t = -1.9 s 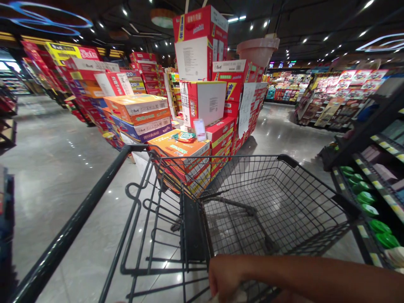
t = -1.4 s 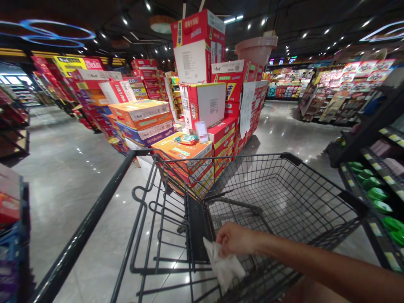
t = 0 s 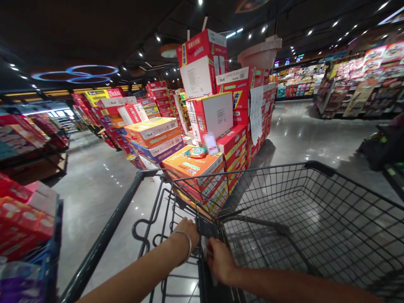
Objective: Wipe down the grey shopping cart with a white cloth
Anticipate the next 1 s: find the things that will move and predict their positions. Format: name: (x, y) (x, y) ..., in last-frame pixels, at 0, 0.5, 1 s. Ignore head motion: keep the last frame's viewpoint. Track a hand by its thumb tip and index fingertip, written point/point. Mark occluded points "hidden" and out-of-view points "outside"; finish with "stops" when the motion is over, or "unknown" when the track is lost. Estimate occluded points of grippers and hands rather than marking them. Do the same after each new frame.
white cloth: (207, 252) (216, 238) (206, 255)
right hand: (215, 261)/(207, 254) (217, 240)/(214, 236) (201, 249)/(201, 250)

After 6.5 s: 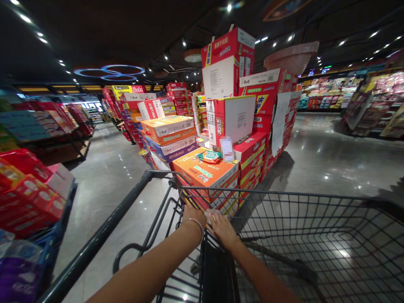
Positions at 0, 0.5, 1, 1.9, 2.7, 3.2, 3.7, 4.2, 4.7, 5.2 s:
white cloth: (211, 215) (214, 222) (215, 220) (205, 200) (195, 196) (202, 206) (198, 197) (202, 197) (206, 184) (210, 185)
right hand: (215, 224)/(209, 214) (221, 231)/(214, 221) (221, 227)/(213, 218) (210, 211)/(203, 201) (201, 204)/(197, 196) (207, 212)/(203, 205) (201, 202)/(196, 197) (209, 204)/(201, 196) (209, 194)/(205, 188) (215, 195)/(210, 190)

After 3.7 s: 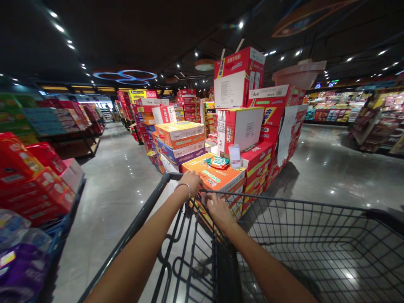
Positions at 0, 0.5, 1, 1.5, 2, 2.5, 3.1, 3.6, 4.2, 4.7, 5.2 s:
white cloth: (208, 199) (212, 199) (216, 188) (221, 188) (213, 197) (221, 202) (220, 203) (220, 200) (234, 210) (227, 200) (233, 205)
left hand: (198, 187)/(201, 189) (201, 190)/(201, 189) (202, 191)/(201, 190) (203, 194)/(201, 189) stops
right hand: (211, 204)/(206, 199) (219, 207)/(211, 198) (219, 197)/(215, 191) (225, 198)/(220, 193) (214, 204)/(212, 202) (225, 207)/(220, 205) (224, 205)/(220, 203) (226, 206)/(222, 202) (237, 216)/(232, 213) (231, 205)/(228, 203) (239, 214)/(234, 208)

